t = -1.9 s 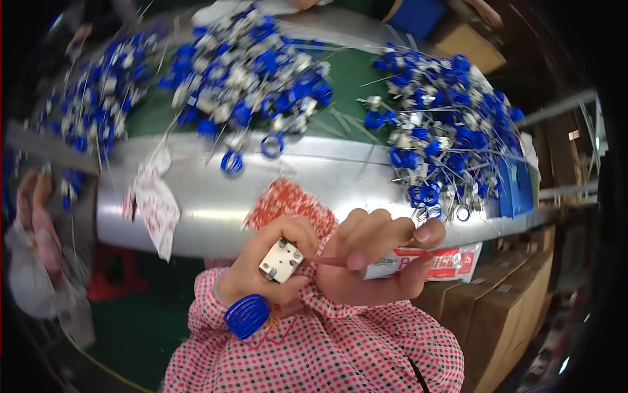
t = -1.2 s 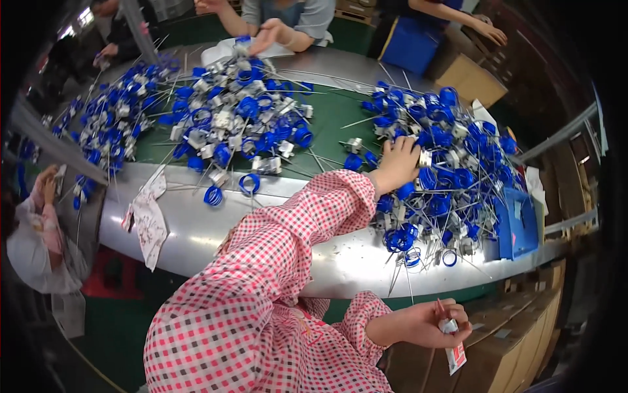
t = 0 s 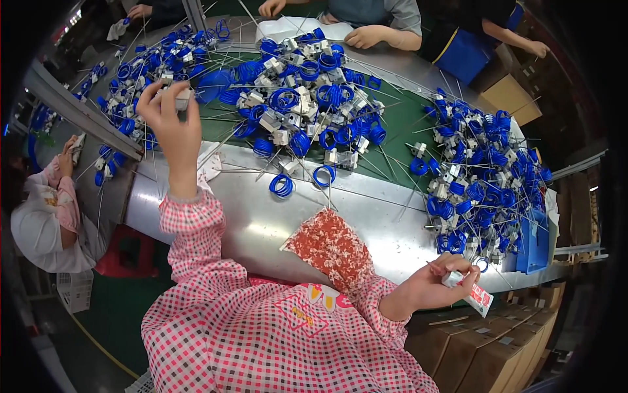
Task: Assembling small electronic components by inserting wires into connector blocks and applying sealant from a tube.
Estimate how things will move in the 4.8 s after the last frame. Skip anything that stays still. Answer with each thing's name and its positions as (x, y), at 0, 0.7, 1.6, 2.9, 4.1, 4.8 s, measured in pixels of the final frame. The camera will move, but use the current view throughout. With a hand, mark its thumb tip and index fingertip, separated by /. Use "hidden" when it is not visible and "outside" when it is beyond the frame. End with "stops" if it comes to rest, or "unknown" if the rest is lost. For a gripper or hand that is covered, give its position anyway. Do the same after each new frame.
red and white sealant tube: (468, 291) (464, 284) (446, 259) (442, 313) (428, 306) (428, 304)
white connector block with blue coil: (182, 96) (239, 89) (221, 226) (358, 284) stops
left hand: (189, 97)/(180, 83) (259, 97)/(251, 91) (223, 227)/(227, 215) (341, 277)/(389, 273) (333, 284)/(392, 275) (325, 279)/(387, 278)
right hand: (476, 271)/(471, 266) (470, 263)/(461, 262) (455, 244)/(446, 241) (463, 316)/(460, 293) (451, 315)/(436, 282) (444, 320)/(432, 295)

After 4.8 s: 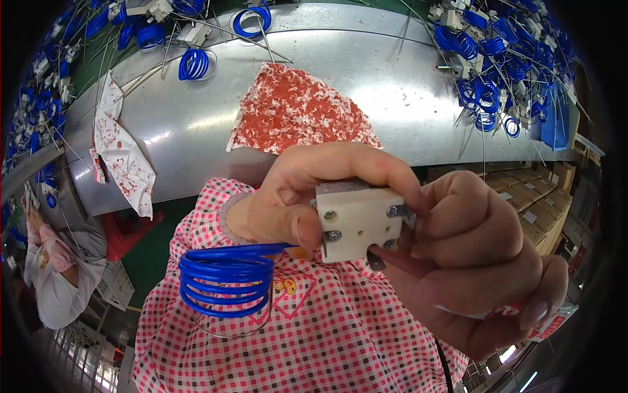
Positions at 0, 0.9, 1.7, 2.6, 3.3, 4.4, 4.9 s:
red and white sealant tube: (500, 312) (537, 244) (505, 244) (416, 165) (349, 151) (323, 140) (325, 120)
white connector block with blue coil: (343, 228) (350, 156) hidden hidden hidden hidden hidden
heavily red-stained rag: (299, 110) (299, 110) (299, 110) (299, 110) (299, 110) (267, 107) (272, 113)
left hand: (258, 240)/(406, 194) (352, 167)/(401, 116) unknown
right hand: (515, 346)/(521, 332) (528, 197)/(529, 171) (516, 248)/(519, 236) (392, 132)/(398, 127) (326, 133)/(339, 114) (291, 132)/(290, 120) (294, 112)/(292, 101)

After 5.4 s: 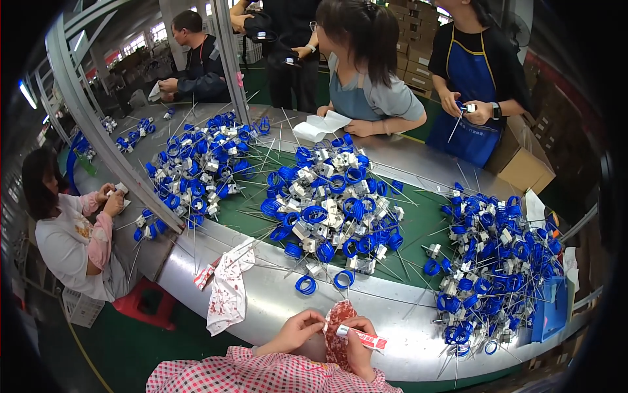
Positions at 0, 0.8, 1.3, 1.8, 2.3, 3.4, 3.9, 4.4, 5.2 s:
red and white sealant tube: (361, 338) (366, 336) (368, 334) (369, 332) (369, 331) (379, 325) (373, 329) (383, 333) (384, 332)
right hand: (347, 331)/(348, 326) (351, 327)/(351, 324) (354, 326)/(353, 325) (355, 324)/(354, 323) (355, 322)/(353, 321) (367, 315)/(363, 317) (360, 321)/(360, 322) (371, 323)/(371, 321) (374, 323)/(373, 321)

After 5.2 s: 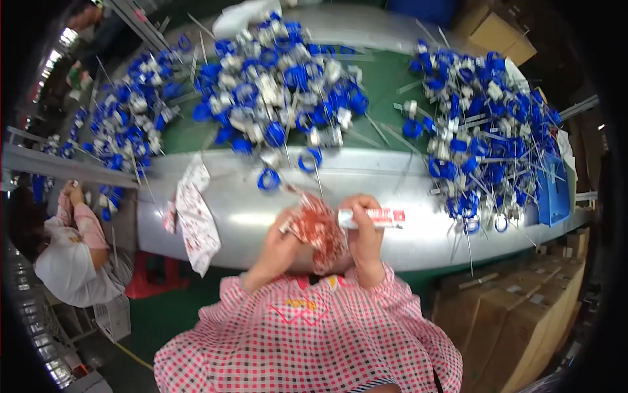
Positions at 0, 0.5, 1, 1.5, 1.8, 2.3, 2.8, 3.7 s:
red and white sealant tube: (372, 217) (365, 213) (369, 207) (366, 204) (374, 201) (368, 195) (366, 200) (412, 256)
heavily red-stained rag: (316, 226) (323, 226) (325, 228) (326, 225) (329, 229) (332, 223) (335, 230) (304, 224)
left hand: (304, 230)/(308, 207) (316, 231)/(319, 217) (313, 233)/(320, 219) (315, 228)/(320, 215) (317, 229)/(321, 214) (322, 231)/(316, 219) (321, 232)/(319, 216) (256, 120)/(246, 109)
right hand: (357, 208)/(355, 206) (348, 205)/(344, 207) (350, 201)/(350, 204) (347, 198)/(347, 200) (357, 195)/(355, 199) (350, 192)/(347, 191) (350, 193)/(349, 197) (406, 243)/(403, 243)

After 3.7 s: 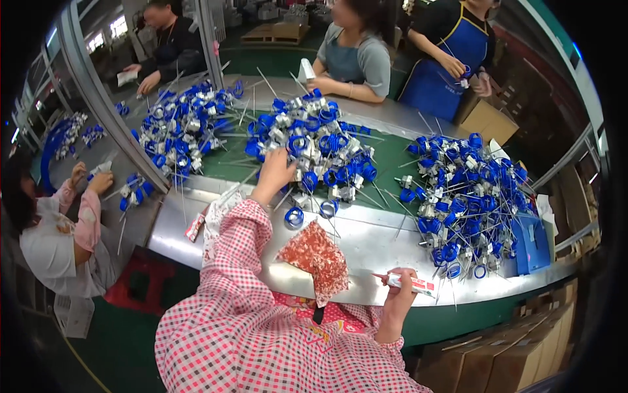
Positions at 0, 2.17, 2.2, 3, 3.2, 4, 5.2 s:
red and white sealant tube: (409, 284) (412, 287) (412, 287) (330, 276) (316, 272) (311, 265) (344, 264)
white connector block with blue coil: hidden hidden hidden (263, 181) (258, 175) (230, 188) hidden
left hand: (294, 165)/(287, 153) (270, 188)/(264, 179) (269, 189)/(263, 180) (268, 183)/(257, 172) (251, 184)/(252, 166) (227, 209)/(234, 200) (367, 253)/(374, 251)
right hand: (405, 273)/(401, 274) (410, 274)/(403, 275) (411, 275)/(404, 275) (328, 270)/(334, 264) (326, 277)/(330, 267) (320, 279)/(328, 268) (337, 265)/(340, 254)

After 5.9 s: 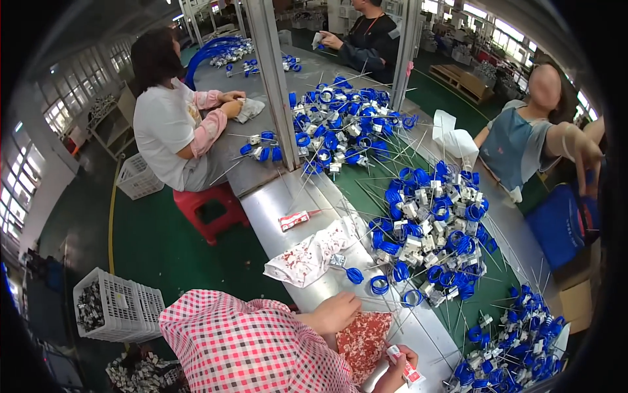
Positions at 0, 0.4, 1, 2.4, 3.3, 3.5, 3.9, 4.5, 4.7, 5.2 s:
red and white sealant tube: (403, 365) (394, 358) (390, 351) (415, 352) (417, 358) (419, 361) (423, 362) (434, 361) (428, 362) (416, 369)
heavily red-stained rag: (364, 341) (366, 348) (364, 336) (387, 323) (388, 336) (389, 338) (383, 342) (385, 344) (378, 348) (371, 345)
left hand: (354, 314)/(359, 305) (372, 311)/(376, 316) (354, 320)/(356, 311) (381, 304)/(388, 305) (378, 332)/(386, 330) (382, 335)/(381, 334) (384, 337)/(384, 337) (392, 337)/(390, 339) (391, 332)/(393, 338) (389, 328)/(397, 338)
right hand: (399, 354)/(401, 349) (390, 346)/(387, 341) (387, 341)/(385, 335) (420, 345)/(416, 335) (422, 351)/(415, 346) (423, 353)/(416, 349) (427, 353)/(423, 346) (435, 352)/(432, 347) (432, 353)/(429, 348) (416, 355)/(416, 353)

